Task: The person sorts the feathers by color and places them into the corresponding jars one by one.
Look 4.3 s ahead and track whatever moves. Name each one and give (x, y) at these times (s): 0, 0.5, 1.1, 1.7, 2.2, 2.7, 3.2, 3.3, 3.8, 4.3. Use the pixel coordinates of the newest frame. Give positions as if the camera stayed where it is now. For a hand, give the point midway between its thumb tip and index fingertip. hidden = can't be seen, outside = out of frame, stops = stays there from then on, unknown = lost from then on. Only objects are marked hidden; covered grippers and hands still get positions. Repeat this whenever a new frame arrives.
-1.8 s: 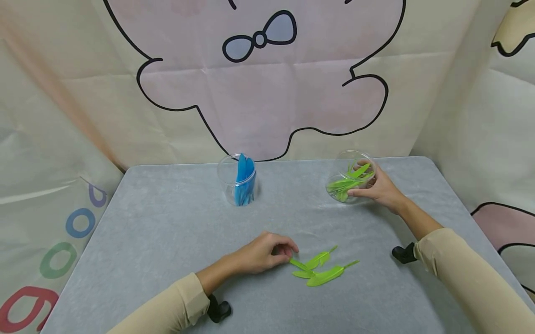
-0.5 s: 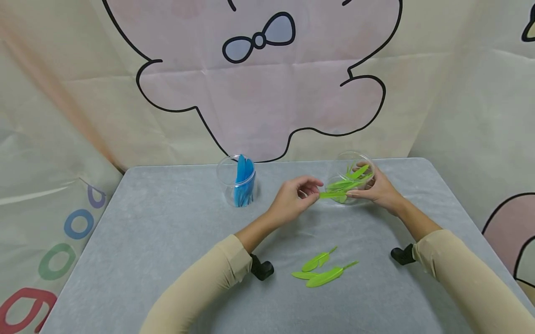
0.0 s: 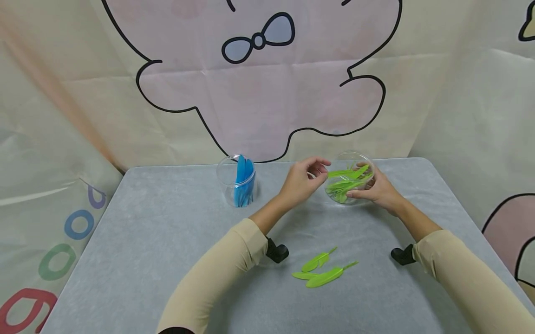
small green feather: (340, 173) (352, 158) (356, 156) (352, 157) (348, 162) hidden hidden hidden hidden hidden
left hand: (334, 170) (345, 156) (352, 152) (347, 153) (349, 153) (353, 155) (339, 159) (335, 165) (331, 216) (322, 254)

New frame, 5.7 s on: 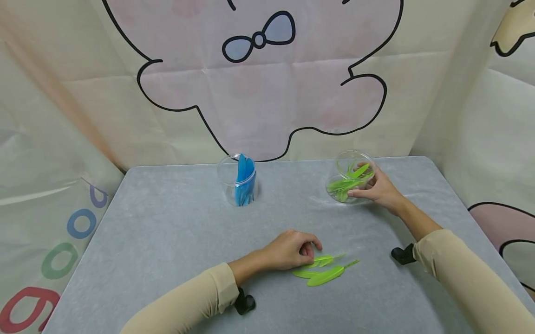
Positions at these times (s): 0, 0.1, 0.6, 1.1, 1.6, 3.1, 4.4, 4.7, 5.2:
broad green feather: (322, 261) (322, 261) (327, 253) (330, 224) (342, 191) (362, 154) (357, 174) hidden hidden
left hand: (321, 258) (321, 257) (325, 248) (331, 221) (344, 189) (362, 154) (357, 167) (350, 191) (342, 248)

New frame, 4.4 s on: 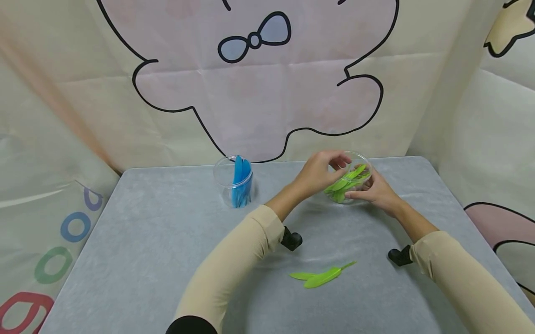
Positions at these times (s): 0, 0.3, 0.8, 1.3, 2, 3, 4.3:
long green feather: (325, 276) (325, 276) (325, 276) (325, 276) (327, 277) (329, 275) (337, 270)
left hand: (353, 167) (346, 191) (339, 248) (337, 266) (340, 272) (343, 271) (341, 261)

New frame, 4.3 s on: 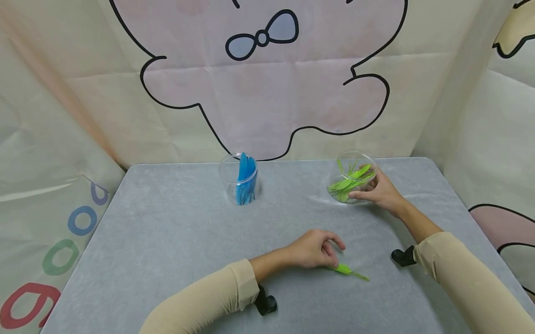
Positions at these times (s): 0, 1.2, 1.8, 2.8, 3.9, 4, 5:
long green feather: (341, 269) (348, 172) (346, 155) (349, 159) (348, 170) stops
left hand: (345, 260) (344, 167) (346, 149) (349, 151) (354, 151) (353, 158) (320, 238)

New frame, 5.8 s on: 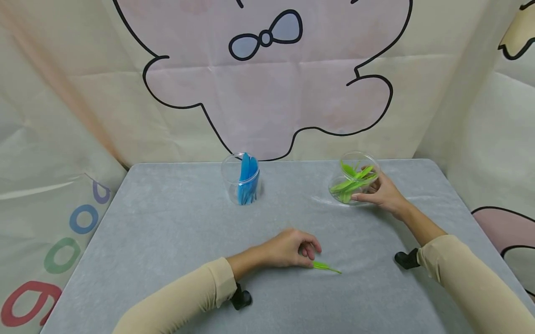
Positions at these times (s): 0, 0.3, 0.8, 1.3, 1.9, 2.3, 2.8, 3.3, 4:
slender green feather: (318, 265) (318, 265) (319, 265) (324, 258) (335, 221) (350, 187) (360, 158) (367, 152) (363, 172)
left hand: (321, 262) (323, 262) (324, 260) (330, 251) (343, 214) (354, 183) (363, 154) (371, 148) (369, 163)

